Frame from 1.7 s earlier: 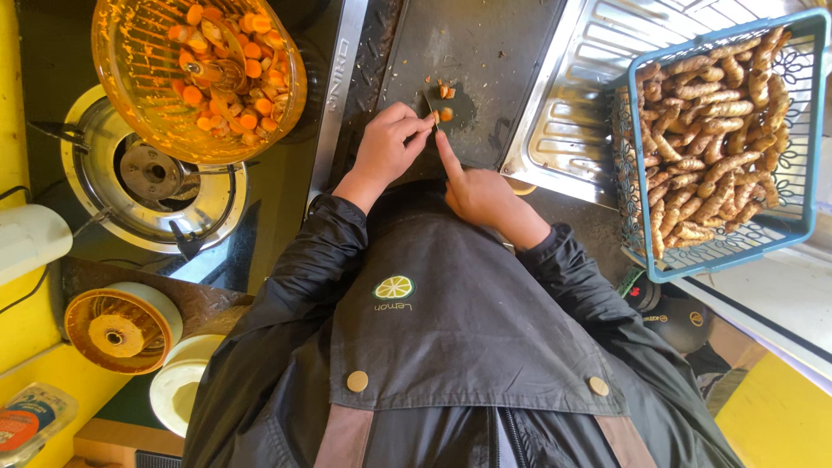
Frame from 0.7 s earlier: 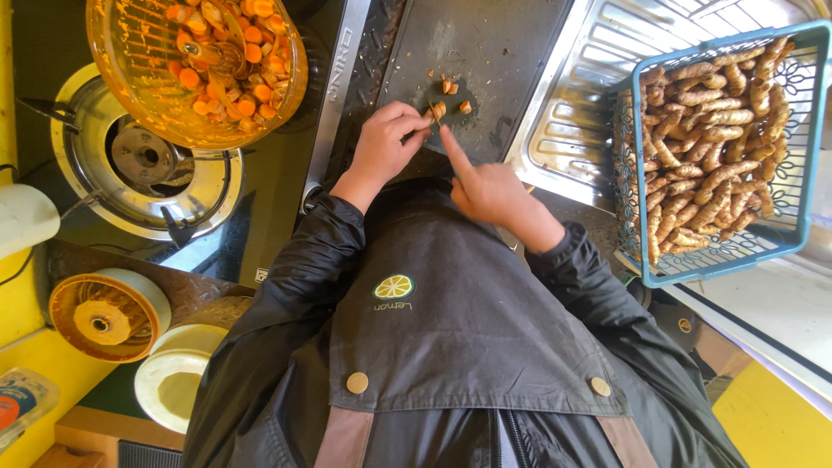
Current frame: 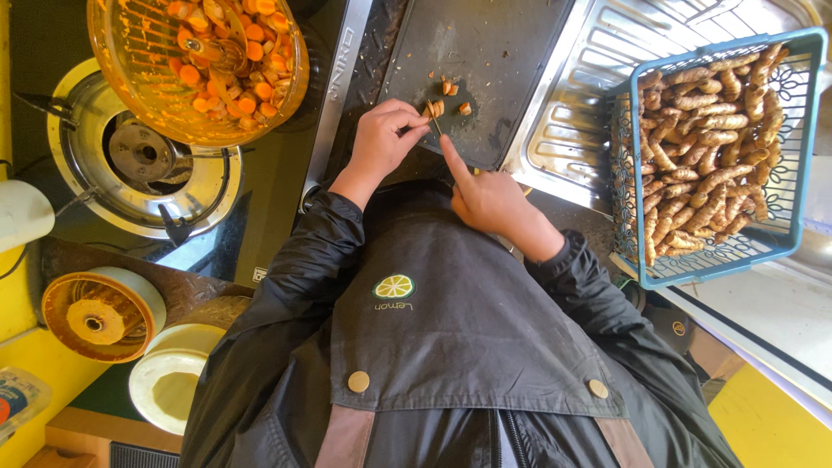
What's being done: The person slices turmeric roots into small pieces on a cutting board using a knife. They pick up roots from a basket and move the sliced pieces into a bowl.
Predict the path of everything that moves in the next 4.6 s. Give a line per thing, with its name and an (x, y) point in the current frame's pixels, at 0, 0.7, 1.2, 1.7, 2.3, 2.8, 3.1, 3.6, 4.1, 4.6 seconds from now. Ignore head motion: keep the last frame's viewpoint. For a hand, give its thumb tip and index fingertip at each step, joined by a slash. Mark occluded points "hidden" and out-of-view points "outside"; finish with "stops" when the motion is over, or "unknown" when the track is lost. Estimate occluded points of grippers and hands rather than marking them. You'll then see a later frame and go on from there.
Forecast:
knife with turquoise handle: (442, 135) (441, 145) (440, 135) (425, 122) (420, 126) (482, 127) (494, 111) (503, 97) stops
handful of turmeric slices: hidden (435, 107) (435, 107) (435, 107) (435, 107) (432, 105) (442, 101) (456, 101) (245, 74) hidden
left hand: (426, 128)/(424, 120) (426, 128)/(425, 121) (423, 128)/(423, 119) (417, 125)/(416, 120) (414, 125)/(411, 121) (429, 126)/(436, 86) (440, 107)/(443, 90) (456, 101)/(459, 87) (267, 70)/(258, 37) (450, 130)/(463, 73)
right hand: (457, 190)/(451, 135) (458, 203)/(451, 150) (454, 187)/(449, 129) (443, 182)/(437, 124) (440, 189)/(430, 132) (502, 170)/(488, 116) (505, 155)/(503, 103) (507, 143)/(512, 89) (511, 140)/(515, 87) (497, 153)/(515, 94)

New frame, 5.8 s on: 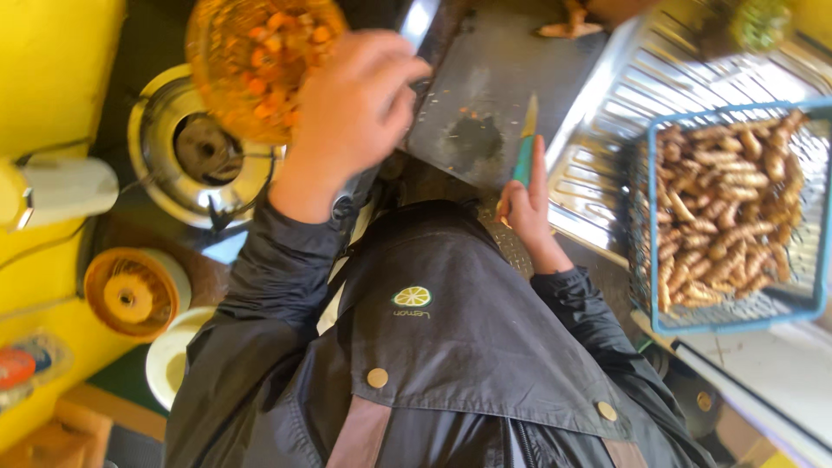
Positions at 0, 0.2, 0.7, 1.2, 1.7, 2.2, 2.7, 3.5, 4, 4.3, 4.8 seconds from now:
knife with turquoise handle: (526, 140) (524, 157) (549, 205) (517, 184) (479, 172) (479, 160) (471, 154) (470, 152) (466, 159) (470, 168) (462, 150)
turmeric root: (575, 16) (575, 16) (570, 31) (484, 122) (468, 146) (471, 147) (465, 152) (463, 151) stops
left hand: (401, 96)/(413, 74) (488, 111)/(502, 89) (558, 48)/(572, 23) (461, 128)/(475, 117) (454, 169)/(473, 146) (455, 170)/(470, 151) (455, 170)/(466, 156) (458, 168)/(463, 155) (458, 164)/(459, 157) stops
right hand: (518, 188)/(543, 139) (510, 203)/(539, 158) (525, 243)/(563, 209) (506, 226)/(532, 188) (480, 225)/(487, 177) (475, 214)/(489, 161) (470, 217)/(480, 165) (469, 215)/(480, 161) (465, 223)/(473, 170) (475, 225)/(480, 171) (467, 213)/(474, 160)

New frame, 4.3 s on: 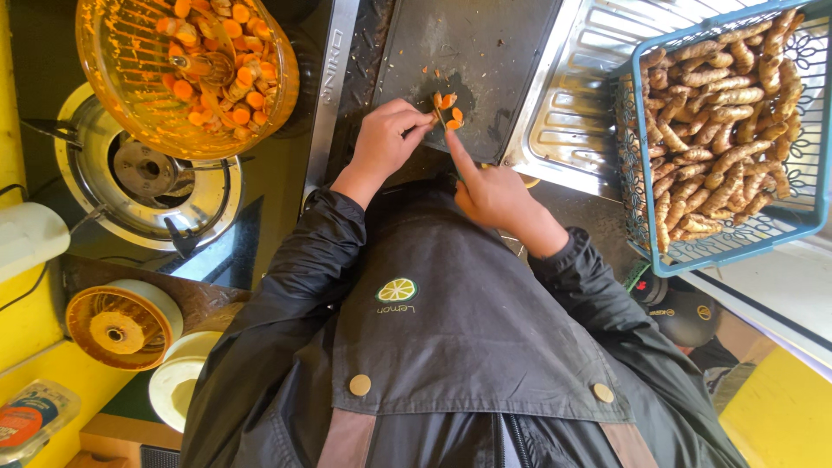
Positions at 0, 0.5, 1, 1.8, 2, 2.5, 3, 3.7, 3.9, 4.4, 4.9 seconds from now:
knife with turquoise handle: (446, 129) (434, 110) (435, 130) (430, 124) (449, 134) (494, 134) (498, 119) (489, 109) (509, 112) (508, 125) (480, 103)
few orange turmeric slices: (455, 120) (455, 120) (455, 120) (455, 120) (455, 120) (455, 120) (455, 120) (455, 120) (455, 120) (451, 115) (199, 122)
left hand: (428, 126)/(430, 116) (426, 126)/(429, 118) (426, 126)/(424, 122) (421, 124)/(421, 119) (421, 122)/(421, 105) (447, 107)/(457, 86) (449, 103)/(456, 82) (367, 140)/(362, 112) (451, 147)/(464, 97) (451, 119)/(452, 113) (233, 119)/(222, 88)
right hand: (461, 188)/(457, 130) (451, 176)/(448, 120) (451, 189)/(445, 135) (448, 186)/(441, 128) (473, 180)/(459, 125) (511, 179)/(500, 123) (518, 163)/(504, 108) (508, 156)/(499, 98) (519, 166)/(520, 105) (518, 175)/(520, 118) (501, 152)/(489, 93)

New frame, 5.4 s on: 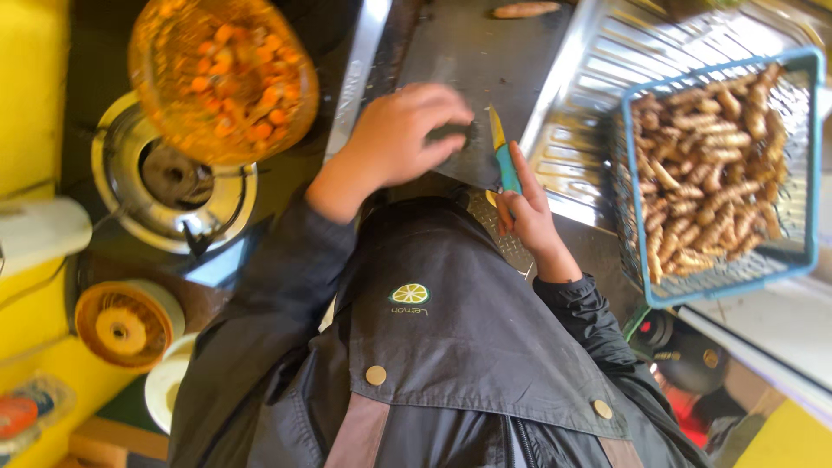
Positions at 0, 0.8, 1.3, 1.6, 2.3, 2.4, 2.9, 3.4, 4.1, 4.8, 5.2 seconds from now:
knife with turquoise handle: (502, 152) (504, 180) (458, 159) (455, 140) (452, 139) (451, 132) (447, 155) (450, 158) stops
turmeric root: (525, 10) (452, 123) (434, 144) (437, 142) (437, 145) stops
left hand: (455, 139)/(462, 113) (435, 135)/(455, 108) (425, 163)/(444, 132) (431, 157)/(448, 127) (434, 158)/(448, 136) (433, 159)/(447, 136) (434, 156)/(443, 139) stops
right hand: (509, 199)/(514, 146) (504, 220)/(518, 173) (469, 214)/(465, 161) (457, 201)/(464, 146) (453, 203)/(461, 148) (453, 197)/(463, 141) (451, 214)/(456, 159) (458, 216)/(459, 163) (457, 216)/(457, 164) (459, 215)/(456, 164) (457, 204)/(460, 148)

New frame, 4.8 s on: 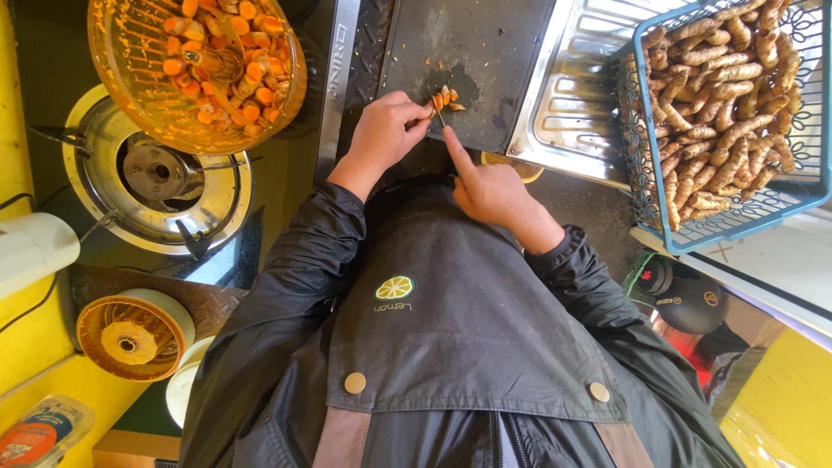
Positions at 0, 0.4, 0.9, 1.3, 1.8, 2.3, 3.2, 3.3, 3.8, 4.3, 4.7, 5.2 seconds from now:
knife with turquoise handle: (443, 125) (446, 130) (436, 109) (442, 126) (448, 129) (431, 117) (484, 106) (490, 102) (491, 87) (505, 93) (512, 113) (501, 100)
handful of turmeric slices: hidden hidden hidden hidden (430, 97) (430, 97) (418, 89) (421, 90) (275, 85) hidden hidden hidden
few orange turmeric slices: (449, 97) (449, 97) (449, 97) (449, 97) (449, 97) (449, 97) (449, 97) (449, 97) (449, 97) (449, 97) (463, 98) (344, 93)
left hand: (427, 121)/(430, 109) (425, 123)/(431, 108) (429, 121)/(428, 115) (429, 121)/(425, 116) (428, 116)/(424, 112) (424, 118)/(420, 108) (419, 101)/(422, 82) (425, 100)/(428, 82) (317, 78)/(299, 38) (447, 139)/(453, 98) (464, 107)/(464, 96) (347, 98)/(337, 79)
right hand: (460, 183)/(453, 129) (457, 172)/(455, 111) (447, 175)/(447, 115) (460, 183)/(450, 130) (463, 175)/(456, 116) (450, 173)/(441, 113) (511, 148)/(490, 99) (514, 138)/(493, 91) (518, 125)/(497, 77) (522, 140)/(514, 86) (525, 159)/(520, 103) (521, 139)/(508, 89)

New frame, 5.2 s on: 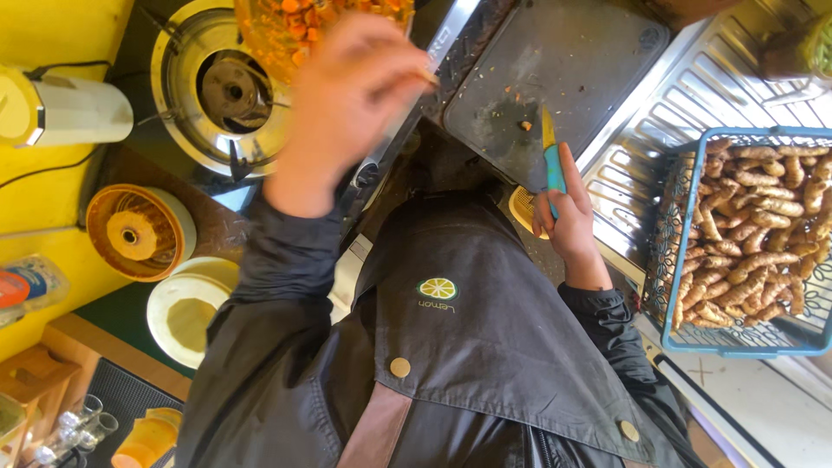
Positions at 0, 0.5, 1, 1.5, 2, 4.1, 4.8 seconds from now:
knife with turquoise handle: (551, 152) (544, 157) (561, 180) (528, 155) (607, 213) (723, 283) (740, 284)
left hand: (421, 89)/(420, 69) (443, 143)/(448, 120) (531, 142)/(536, 137) unknown
right hand: (555, 195)/(562, 145) (544, 202)/(557, 152) (553, 222)/(573, 176) (526, 203)/(542, 154) (567, 259)/(621, 224) (674, 324)/(732, 292) (698, 324)/(755, 286)

